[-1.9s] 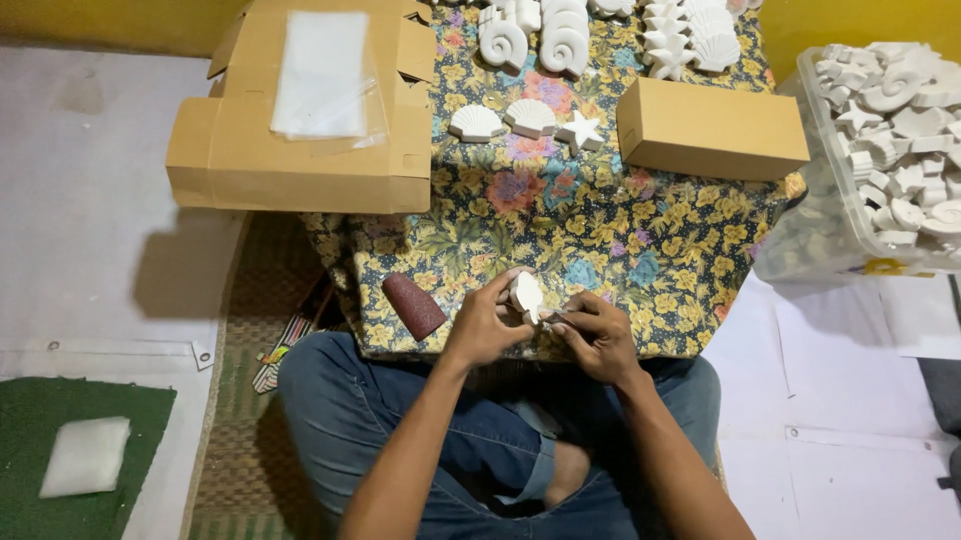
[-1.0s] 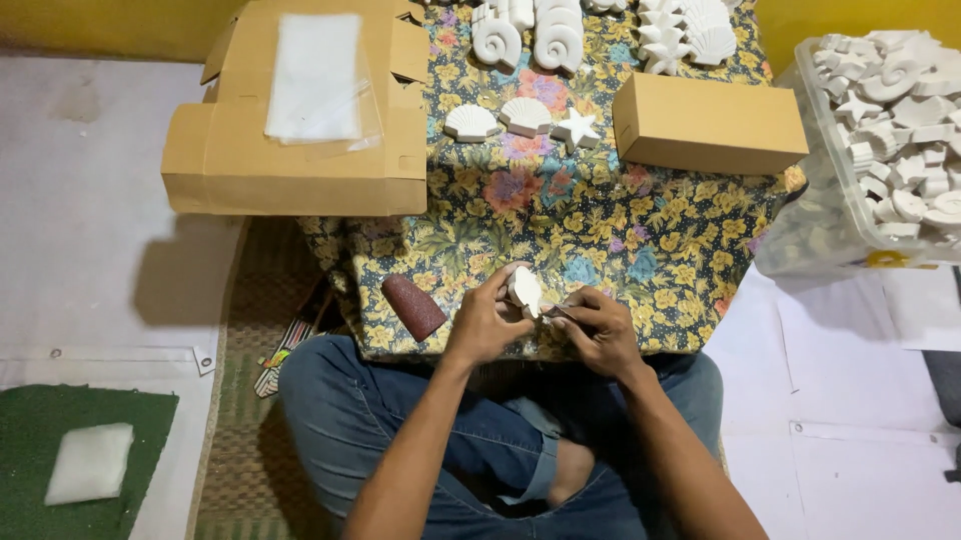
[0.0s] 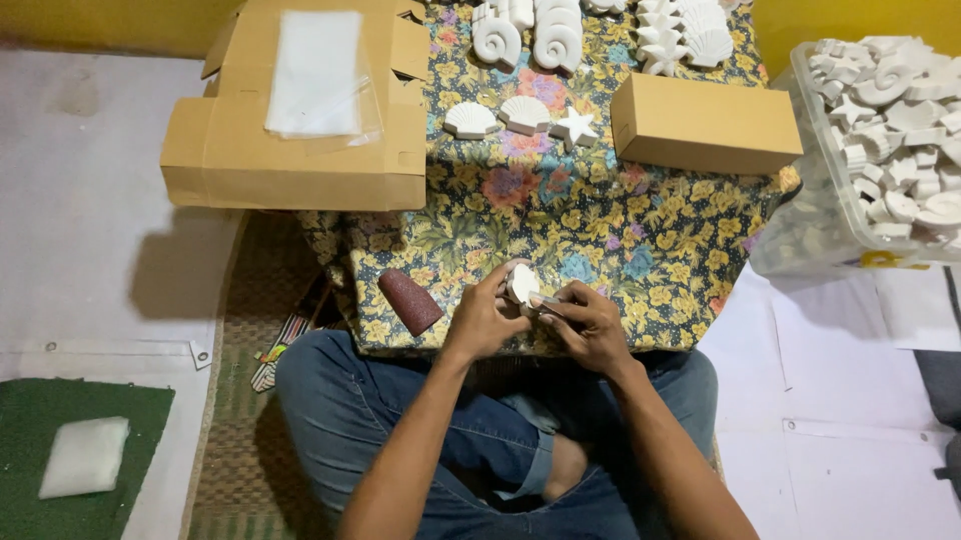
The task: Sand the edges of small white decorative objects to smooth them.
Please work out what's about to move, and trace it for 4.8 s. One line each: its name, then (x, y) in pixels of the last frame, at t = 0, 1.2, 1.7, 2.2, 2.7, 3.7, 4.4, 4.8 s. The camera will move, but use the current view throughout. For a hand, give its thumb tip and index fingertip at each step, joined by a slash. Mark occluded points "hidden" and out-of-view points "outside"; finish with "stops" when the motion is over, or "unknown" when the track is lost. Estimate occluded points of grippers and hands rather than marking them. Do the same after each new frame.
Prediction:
small thin sanding tool: (545, 303) (552, 302) (568, 302) (554, 308) stops
right hand: (545, 311)/(542, 311) (551, 309)/(548, 309) (565, 307)/(561, 308) (550, 314)/(548, 314) (545, 313)/(541, 314) (548, 307)/(550, 315) stops

